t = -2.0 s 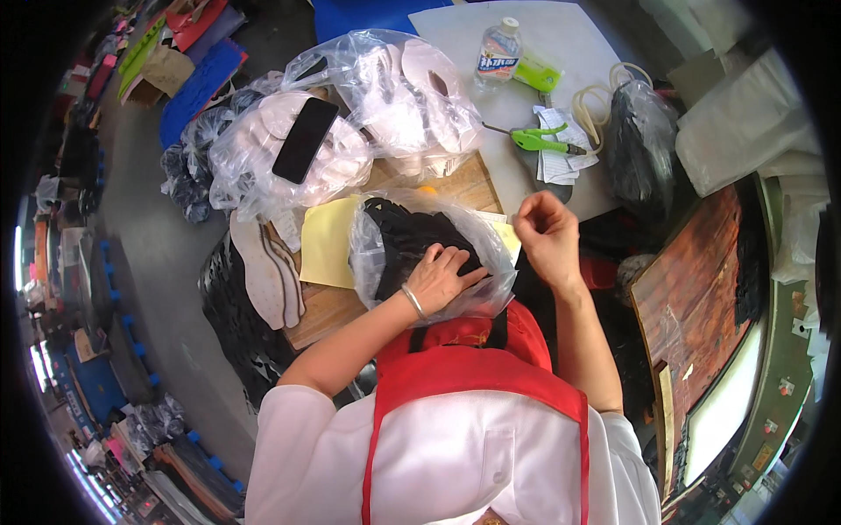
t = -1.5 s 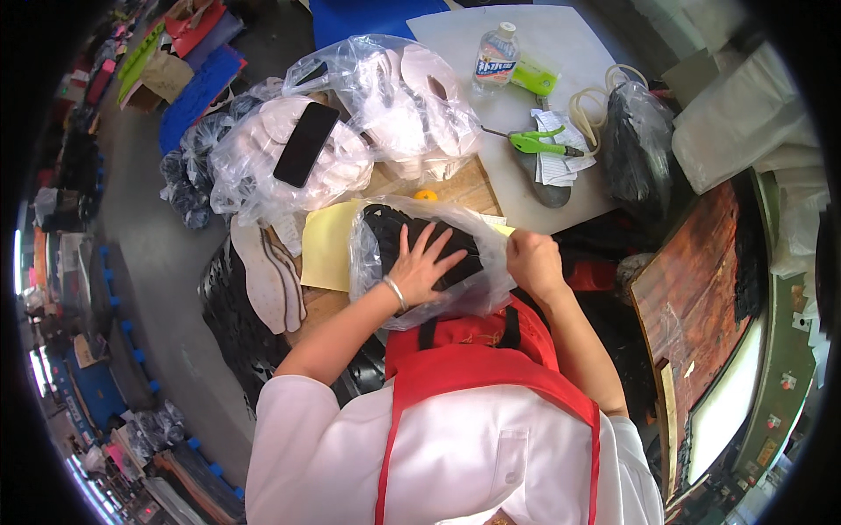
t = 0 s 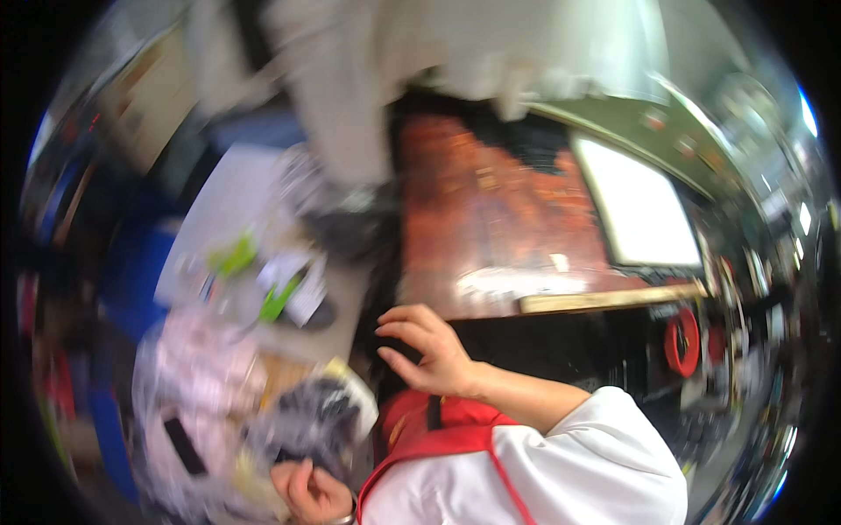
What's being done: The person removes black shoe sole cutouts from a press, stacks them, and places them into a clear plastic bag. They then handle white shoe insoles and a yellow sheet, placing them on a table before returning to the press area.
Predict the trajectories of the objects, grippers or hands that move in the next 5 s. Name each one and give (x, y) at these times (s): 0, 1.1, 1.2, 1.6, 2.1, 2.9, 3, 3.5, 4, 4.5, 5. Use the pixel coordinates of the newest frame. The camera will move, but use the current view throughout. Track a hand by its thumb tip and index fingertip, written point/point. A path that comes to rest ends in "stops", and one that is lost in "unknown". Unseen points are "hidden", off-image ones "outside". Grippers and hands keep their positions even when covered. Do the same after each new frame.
clear plastic bag of black cutouts: (309, 423) (309, 423) (309, 423) (309, 423) (309, 423) (309, 423) (309, 423) (309, 423) (309, 423) (309, 423) (301, 439)
stack of black sole cutouts: (526, 139) (509, 152) (509, 157) (500, 228) (508, 270) (515, 297) (513, 293) (500, 274) (220, 517) (303, 433) (306, 434)
fanned stack of black sole cutouts: hidden hidden hidden (514, 163) (516, 200) stops
left hand: (314, 463)/(303, 458) (517, 153)/(517, 137) (519, 159)/(518, 143) (539, 254)/(528, 221) (462, 222)/(452, 200) (492, 294)/(472, 272) (495, 289)/(474, 267) (482, 288)/(460, 264) unknown
right hand: (389, 351)/(387, 328) (525, 137)/(532, 136) (524, 143)/(531, 147) (531, 209)/(530, 177) (559, 250)/(564, 240) (572, 290)/(561, 276) (573, 288)/(562, 273) (576, 264)/(554, 236) (281, 524)/(189, 480) (318, 432)/(306, 417) (317, 416)/(286, 380)

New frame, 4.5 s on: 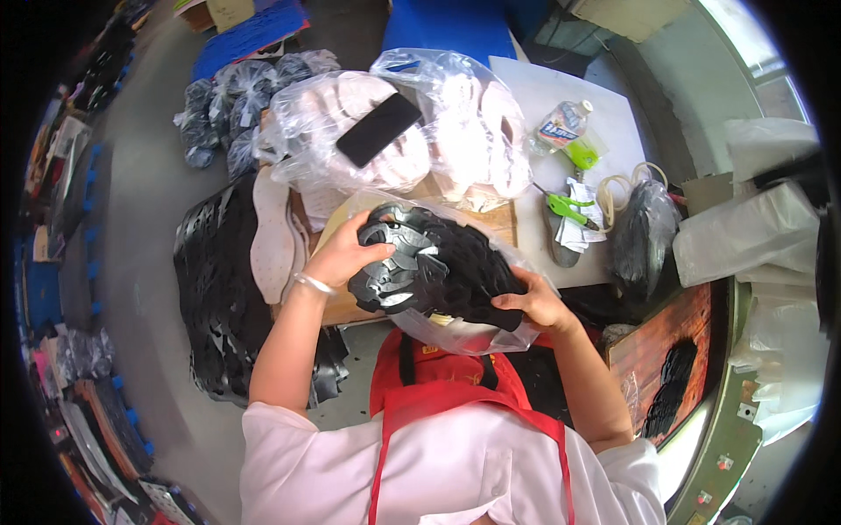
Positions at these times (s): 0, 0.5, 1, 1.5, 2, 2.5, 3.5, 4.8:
clear plastic bag of black cutouts: (440, 282) (464, 275) (472, 272) (459, 270) stops
stack of black sole cutouts: (440, 266) (430, 268) (436, 287) (434, 265) (434, 265) (434, 265) (434, 265) hidden
fanned stack of black sole cutouts: (670, 387) (670, 387) (670, 387) (670, 387) (664, 390) (649, 402) (619, 419) (415, 299)
left hand: (391, 251)/(392, 221) (379, 246)/(365, 201) (353, 259)/(353, 236) (515, 394)/(514, 378) (682, 347)/(693, 331) (654, 366)/(659, 352) (610, 403)/(618, 371) (349, 300)/(336, 256)
right hand: (492, 301)/(488, 277) (514, 297)/(538, 255) (504, 305)/(514, 276) (654, 396)/(665, 391) (651, 415)/(661, 413) (637, 433)/(649, 425) (620, 450)/(629, 427) (480, 306)/(474, 282)

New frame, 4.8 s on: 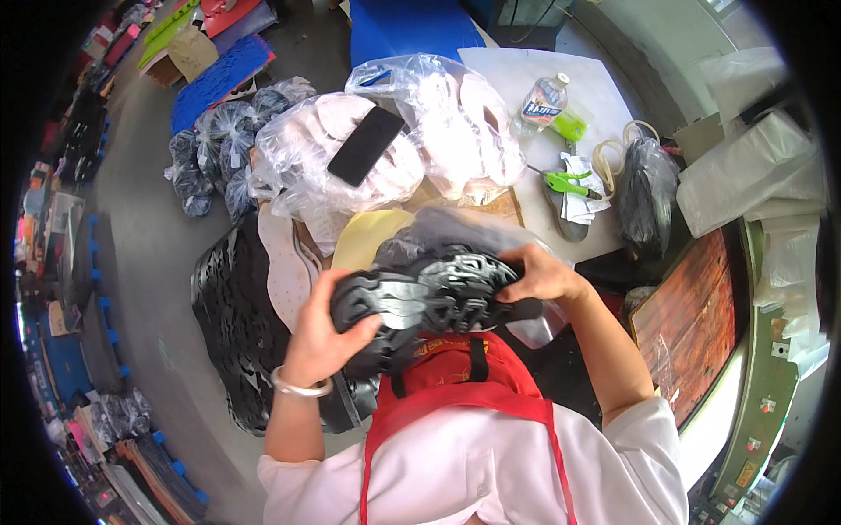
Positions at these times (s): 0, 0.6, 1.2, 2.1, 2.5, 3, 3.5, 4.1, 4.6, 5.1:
clear plastic bag of black cutouts: (467, 249) (487, 263) (478, 259) (463, 266) (474, 268) (481, 268) (517, 269) (531, 305) (488, 300) (487, 288)
fanned stack of black sole cutouts: (434, 304) (478, 274) (473, 257) (467, 256) (473, 262) (498, 269) (544, 262) (594, 326) hidden hidden
left hand: (371, 318)/(350, 278) (425, 273)/(411, 243) (426, 260)/(415, 229) (404, 282)/(409, 266) (379, 289)/(364, 271) (391, 300)/(389, 272) (371, 266)/(318, 184) (531, 410)/(572, 307) (541, 377)/(557, 364) (468, 324)/(475, 266)
right hand: (499, 298)/(489, 276) (499, 233)/(499, 196) (490, 235)/(505, 174) (491, 265)/(499, 226) (534, 296)/(555, 275) (577, 288)/(597, 277) (648, 220)/(661, 224) (593, 365)/(621, 350) (475, 317)/(480, 273) (440, 294)/(451, 272)

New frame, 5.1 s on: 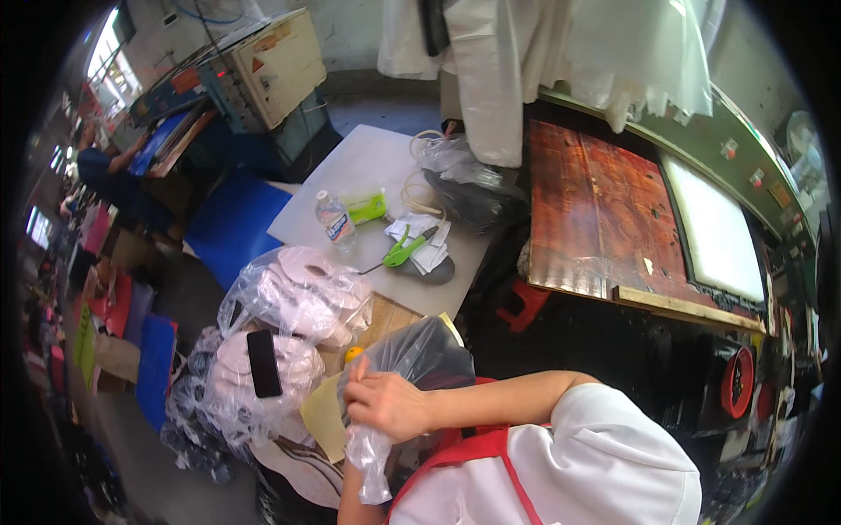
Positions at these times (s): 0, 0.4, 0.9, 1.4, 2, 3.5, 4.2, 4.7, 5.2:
clear plastic bag of black cutouts: (410, 381) (413, 383) (409, 359) (410, 370) (355, 396) (355, 417) (358, 435) (383, 431) (364, 429)
filled plastic bag with white label: (473, 186) (473, 186) (473, 186) (462, 164) (423, 220) (395, 332) (405, 370) (416, 362) (398, 354)
left hand: (417, 415)/(382, 379) (378, 385)/(377, 373) (346, 391)/(359, 390) (329, 415)/(353, 415) (323, 414)/(339, 439) (387, 395)/(369, 378) (384, 368)/(363, 363) (365, 413)/(273, 411) (388, 370)/(353, 359)
right hand: (363, 423)/(355, 405) (388, 364)/(372, 337) (448, 188)/(444, 149) (476, 127)/(475, 134) (466, 88)/(475, 103) (391, 406)/(355, 362) (369, 363)/(362, 357) (373, 348)/(362, 346) (370, 350)/(363, 355)

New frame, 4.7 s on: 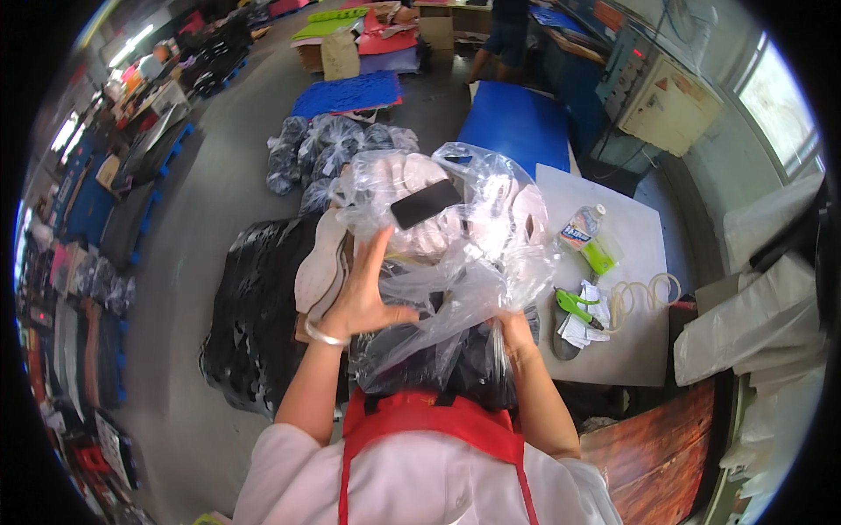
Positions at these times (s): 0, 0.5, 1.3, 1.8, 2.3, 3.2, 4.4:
clear plastic bag of black cutouts: (407, 341) (398, 320) (409, 318) (408, 316) (400, 309) (401, 309) (406, 323)
filled plastic bag with white label: (486, 354) (493, 337) (495, 364) (506, 352) (494, 334) (501, 330) (497, 327)
left hand: (432, 323)/(404, 231) (465, 327)/(464, 291) (508, 304)/(519, 283) (512, 349)/(514, 341) (462, 324)/(450, 323) (462, 322)/(458, 317) (450, 294)/(441, 295)
right hand: (482, 307)/(479, 296) (485, 307)/(475, 300) (493, 309)/(489, 299) (485, 315)/(484, 309) (465, 308)/(464, 306) (459, 325)/(469, 304) (479, 345)/(480, 337)

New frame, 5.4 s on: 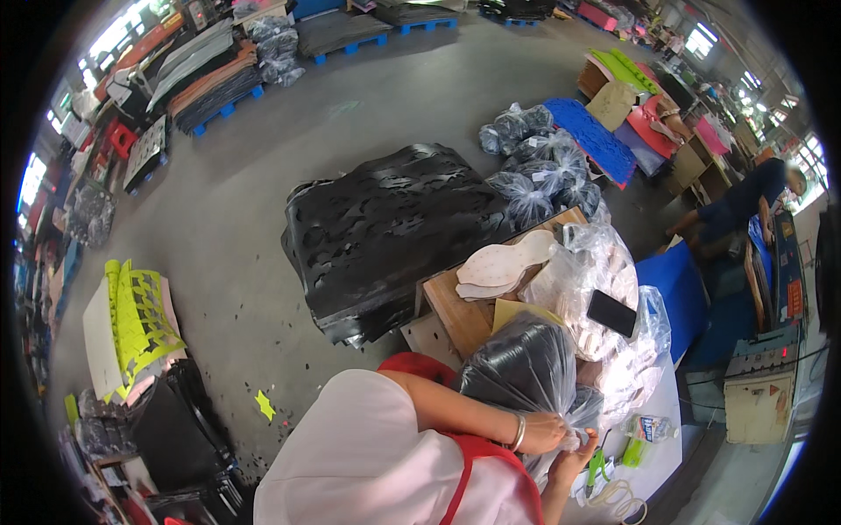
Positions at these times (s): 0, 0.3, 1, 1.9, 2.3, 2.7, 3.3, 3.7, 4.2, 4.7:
clear plastic bag of black cutouts: (519, 370) (520, 363) (525, 362) (595, 406) (589, 383) (378, 321) (403, 200) (497, 148) (537, 159) (532, 158)
filled plastic bag with white label: (576, 417) (567, 431) (523, 451) (607, 453) (641, 427) (434, 259) (415, 157) (532, 141) (556, 183) (554, 182)
yellow paper sheet: (519, 315) (519, 315) (519, 315) (530, 407) (532, 445) (523, 369) (527, 363) stops
left hand: (553, 445)/(555, 438) (573, 433)/(576, 426) (557, 436)/(559, 432) (543, 424)/(560, 414) (496, 390)/(514, 367) (329, 264)/(329, 251) (372, 199)/(372, 194) (492, 163)/(493, 160) (523, 188)/(527, 188) (452, 220)/(457, 220)
right hand: (563, 438)/(584, 429) (574, 434)/(588, 423) (554, 440)/(566, 433) (528, 505)/(530, 506) (564, 459)/(566, 459) (561, 375)/(574, 365) (494, 288)/(512, 275) (506, 397)/(517, 398) (448, 440)/(461, 445) (490, 355)/(494, 358)

